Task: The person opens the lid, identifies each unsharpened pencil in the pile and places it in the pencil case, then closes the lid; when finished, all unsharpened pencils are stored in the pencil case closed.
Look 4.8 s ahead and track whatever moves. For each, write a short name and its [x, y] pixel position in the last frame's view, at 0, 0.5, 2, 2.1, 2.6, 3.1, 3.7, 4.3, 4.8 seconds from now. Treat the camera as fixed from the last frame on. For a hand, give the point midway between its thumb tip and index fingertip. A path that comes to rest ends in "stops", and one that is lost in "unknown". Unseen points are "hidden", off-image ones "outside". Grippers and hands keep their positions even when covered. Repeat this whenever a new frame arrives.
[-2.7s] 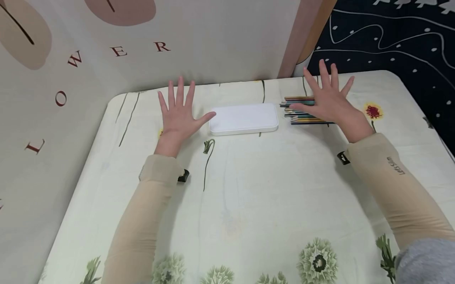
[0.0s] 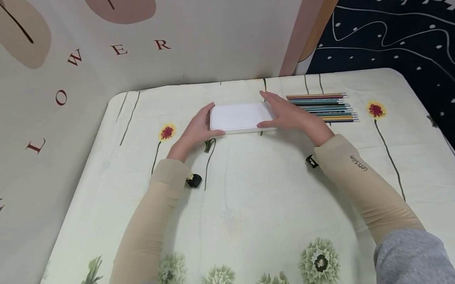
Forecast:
white plastic pencil case: [244, 118] [244, 117] [243, 117] [244, 117] [244, 116] [244, 116] [243, 109] stops
right hand: [253, 108] [256, 114] [256, 113] [257, 113] [257, 108] [258, 100] [260, 78] [271, 71] [278, 73]

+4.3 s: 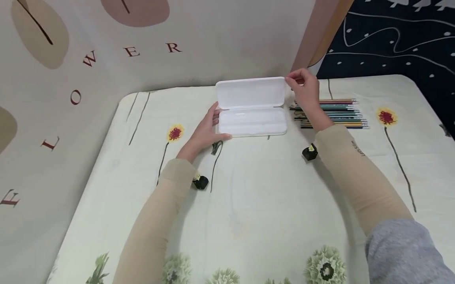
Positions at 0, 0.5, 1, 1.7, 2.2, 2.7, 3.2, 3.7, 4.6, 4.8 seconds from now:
right hand: [281, 75] [287, 77] [307, 75] [331, 76] [345, 79] [352, 83] [355, 88] [356, 94] [350, 97] [350, 99]

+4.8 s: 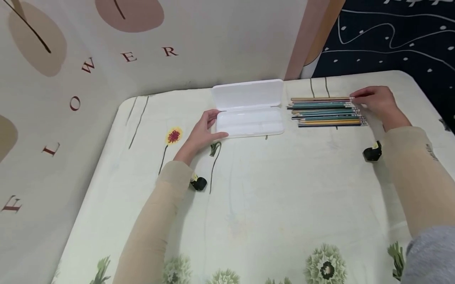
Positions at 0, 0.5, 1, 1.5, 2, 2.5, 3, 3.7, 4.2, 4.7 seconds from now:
yellow unsharpened pencil: [321, 98] [324, 98] [327, 95] [327, 93] [327, 94] [323, 96] [315, 98] [305, 102] [296, 103] [285, 104]
right hand: [347, 96] [350, 93] [354, 88] [356, 85] [358, 86] [355, 86] [346, 88] [332, 90] [322, 90] [311, 93]

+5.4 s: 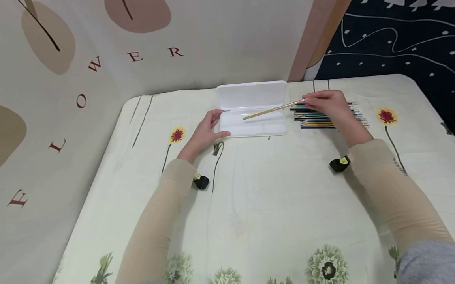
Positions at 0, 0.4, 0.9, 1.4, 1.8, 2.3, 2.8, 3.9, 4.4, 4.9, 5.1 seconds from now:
yellow unsharpened pencil: [274, 110] [267, 111] [264, 113] [260, 116] [258, 118] [256, 121] stops
right hand: [297, 97] [290, 99] [285, 101] [281, 106] [280, 109] [281, 110] [280, 109] [324, 87] [343, 85] [353, 90] [355, 93]

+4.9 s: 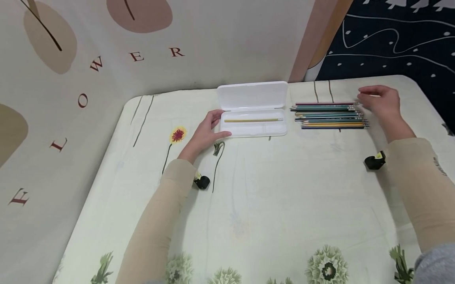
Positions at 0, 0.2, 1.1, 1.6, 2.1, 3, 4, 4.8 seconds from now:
red unsharpened pencil: [326, 103] [326, 103] [326, 103] [326, 103] [326, 103] [331, 98] [321, 99] [304, 102]
right hand: [354, 90] [356, 94] [355, 99] [354, 101] [353, 101] [359, 93] [351, 91] [331, 91]

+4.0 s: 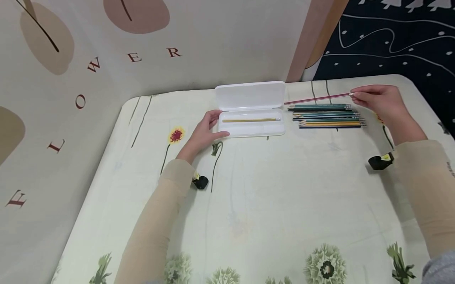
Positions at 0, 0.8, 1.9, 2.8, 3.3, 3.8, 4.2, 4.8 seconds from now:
red unsharpened pencil: [318, 99] [301, 101] [272, 108] [254, 115] [252, 120] stops
right hand: [348, 91] [328, 90] [294, 97] [276, 104] [276, 110] [290, 102] [303, 97] [324, 92]

